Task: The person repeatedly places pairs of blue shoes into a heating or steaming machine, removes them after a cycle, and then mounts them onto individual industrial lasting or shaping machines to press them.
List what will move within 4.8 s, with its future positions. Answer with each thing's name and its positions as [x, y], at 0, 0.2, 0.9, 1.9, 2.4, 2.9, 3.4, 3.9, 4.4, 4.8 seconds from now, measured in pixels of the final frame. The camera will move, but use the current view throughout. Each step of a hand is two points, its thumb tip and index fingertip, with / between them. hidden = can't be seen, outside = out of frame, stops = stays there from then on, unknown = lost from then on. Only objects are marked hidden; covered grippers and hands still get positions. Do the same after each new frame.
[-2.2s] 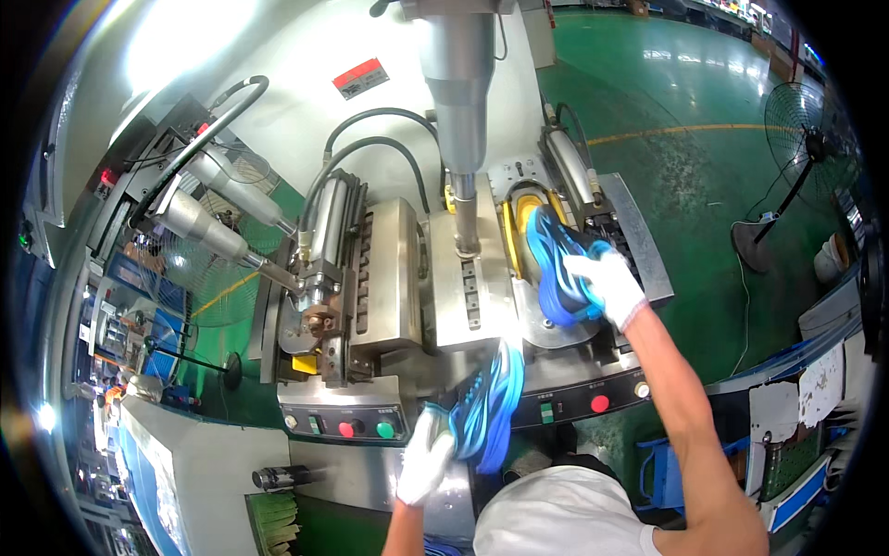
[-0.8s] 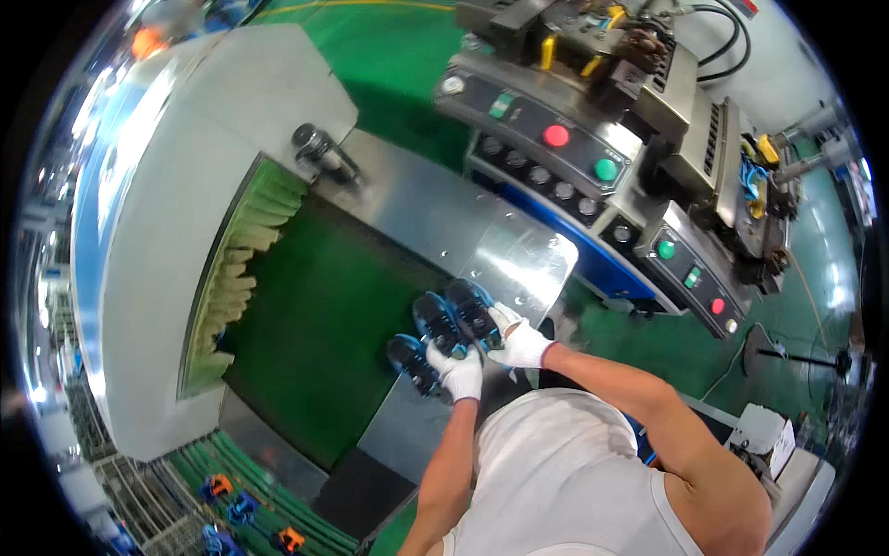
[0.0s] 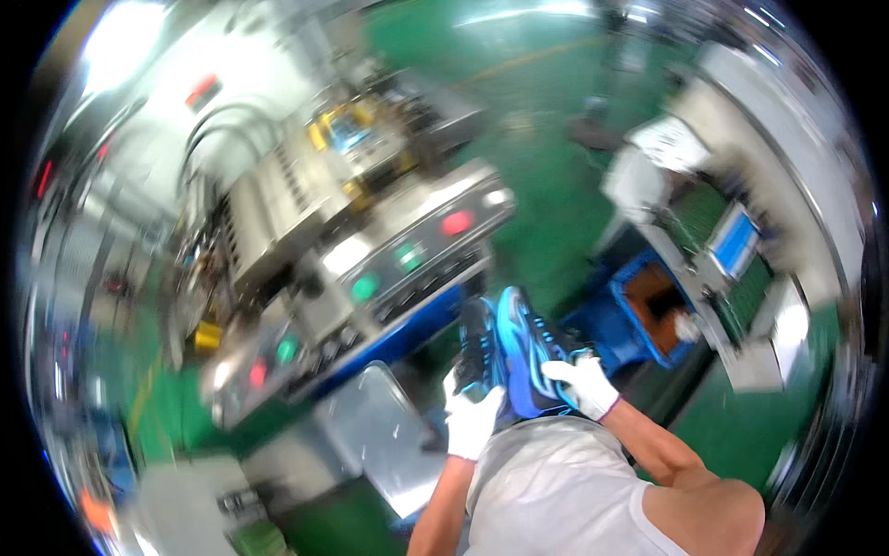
blue and black sneaker: [529, 354] [652, 312] [755, 260] hidden hidden hidden hidden hidden hidden hidden
blue and black sneaker: [478, 350] [612, 292] [722, 195] hidden hidden hidden hidden hidden hidden hidden
blue and black sneaker: [202, 274] [202, 274] [202, 274] [202, 274] [202, 274] [202, 274] [202, 274] [202, 274] [226, 267] [189, 307]
blue and black sneaker: hidden hidden hidden outside outside outside [322, 538] [327, 315] [353, 253] [245, 262]
left hand: [502, 390]/[467, 366] [604, 339]/[584, 297] [717, 218]/[710, 188] [394, 549]/outside outside outside [358, 521]/[348, 523] [225, 335]/[203, 326] [238, 271]/[219, 281] [201, 331]/[179, 337]
right hand: [544, 367]/[547, 355] [653, 340]/[655, 335] [761, 248]/[778, 251] [486, 338]/[507, 332] [458, 335]/[473, 319] [426, 428]/[437, 422] [374, 522]/[351, 512] [375, 327]/[364, 317] [393, 263]/[392, 270] [283, 271]/[284, 270]

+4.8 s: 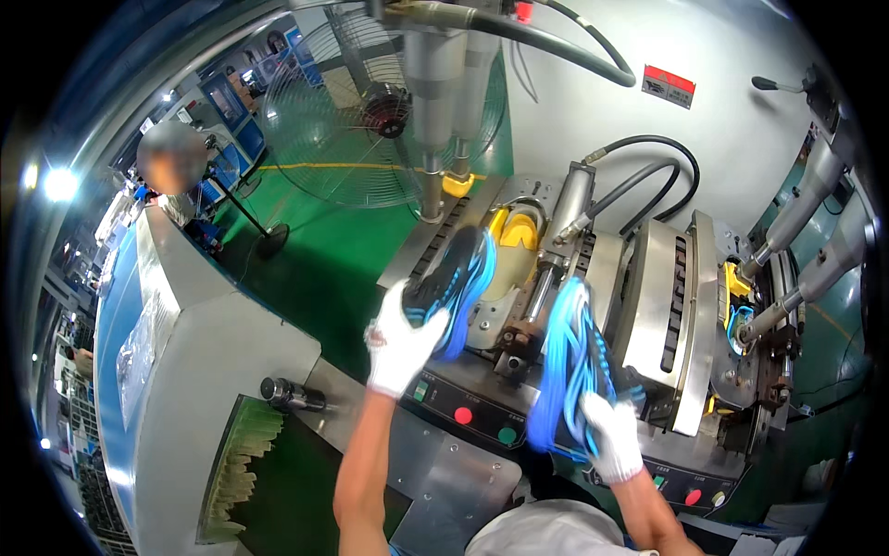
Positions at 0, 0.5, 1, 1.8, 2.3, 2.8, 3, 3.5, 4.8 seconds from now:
blue and black sneaker: [739, 327] [739, 327] [739, 327] [739, 327] [739, 327] [739, 327] [739, 327] [739, 327] [679, 320]
blue and black sneaker: outside outside outside [412, 545] [401, 548] stops
blue and black sneaker: [456, 289] [403, 515] [411, 527] [446, 519] [452, 521] [458, 522] [455, 525] [421, 532] [421, 532]
blue and black sneaker: [576, 368] [526, 255] [532, 223] [518, 211] stops
blue and black sneaker: hidden hidden hidden hidden hidden hidden [263, 516] [311, 529] [717, 525]
left hand: [440, 320]/[406, 287] [409, 528]/[393, 528] [436, 533]/[408, 539] [413, 542]/[408, 538] [227, 494]/[221, 495] [243, 502]/[234, 503] [269, 512]/[269, 512] [323, 497]/[321, 494] [685, 332]/[672, 304]
right hand: [583, 397]/[579, 385] [516, 247]/[520, 243] [511, 221]/[515, 226] [458, 512]/[469, 490] [454, 529]/[455, 506] [460, 530]/[462, 508] [453, 527]/[459, 506] outside outside/[686, 536]

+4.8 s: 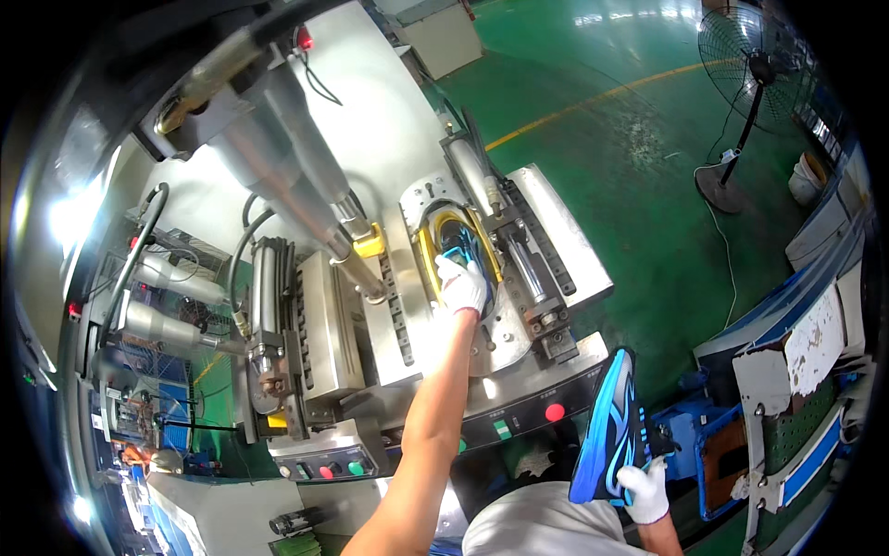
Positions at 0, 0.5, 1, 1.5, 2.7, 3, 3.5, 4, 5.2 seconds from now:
blue and black sneaker: [463, 257] [447, 344] [434, 525] [428, 524] [553, 521] [691, 518] [806, 493] hidden hidden
blue and black sneaker: [429, 548] [429, 548] [429, 548] [426, 549] [513, 511] [666, 507] [822, 419] [829, 417] hidden
blue and black sneaker: [614, 431] [527, 322] [478, 252] [441, 248] stops
left hand: [471, 264]/[436, 257] [424, 379]/[420, 364] [436, 544]/[419, 547] outside [528, 531]/[506, 505] [640, 527]/[644, 495] [813, 423]/[827, 387] [621, 479]/[619, 459] [328, 550]/[324, 552]
right hand: [617, 474]/[624, 440] [556, 351]/[567, 329] [474, 248]/[487, 237] [448, 434]/[427, 395] [566, 533]/[578, 517] [673, 540]/[693, 517] [800, 494]/[809, 500] [698, 460]/[702, 440] [614, 493]/[626, 480]

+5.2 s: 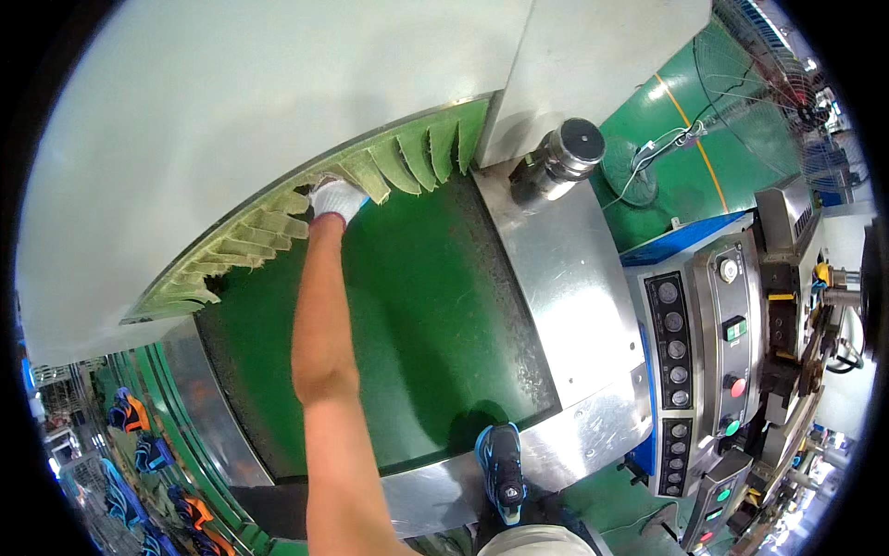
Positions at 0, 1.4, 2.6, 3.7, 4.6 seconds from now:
blue and black sneaker: [501, 470] [501, 470] [501, 470] [496, 500] [628, 498]
blue and black sneaker: [849, 376] [849, 376] [594, 440] [559, 464] [623, 518]
blue and black sneaker: [347, 197] [781, 503] [785, 292] [803, 278] [803, 278]
left hand: [375, 180]/[352, 163] [805, 341]/[817, 308] [570, 445]/[548, 427] [557, 483]/[537, 466] [597, 508]/[609, 479]
right hand: outside [740, 510]/[738, 479] [778, 272]/[779, 271] [679, 411]/[705, 372] [610, 525]/[617, 509]

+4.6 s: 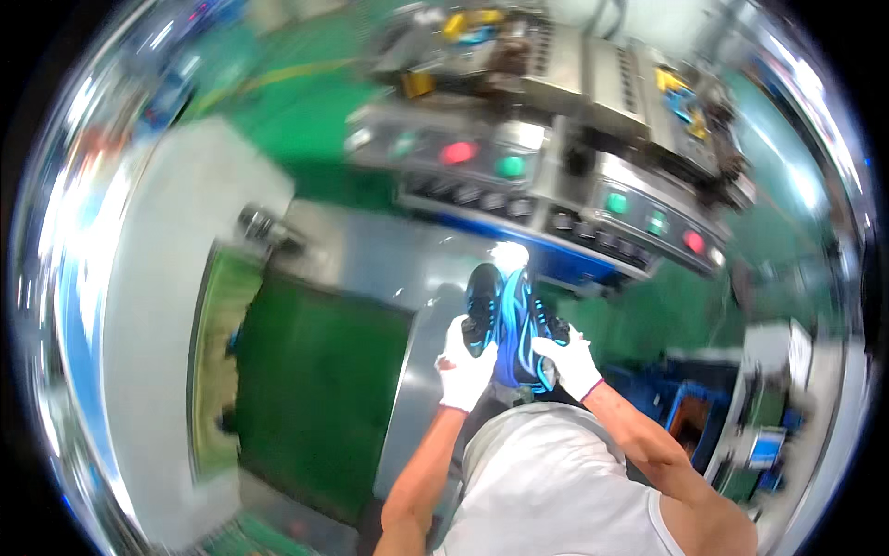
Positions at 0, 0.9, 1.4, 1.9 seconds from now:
blue and black sneaker: [483, 317] [785, 416] [784, 409] hidden
blue and black sneaker: [525, 331] [742, 481] [764, 476] hidden
left hand: [495, 348]/[468, 322] [770, 415]/[787, 399] [664, 361]/[665, 344] [332, 425]/[316, 417]
right hand: [535, 346]/[543, 330] [744, 477]/[745, 494] [720, 380]/[728, 370] [581, 342]/[580, 321]

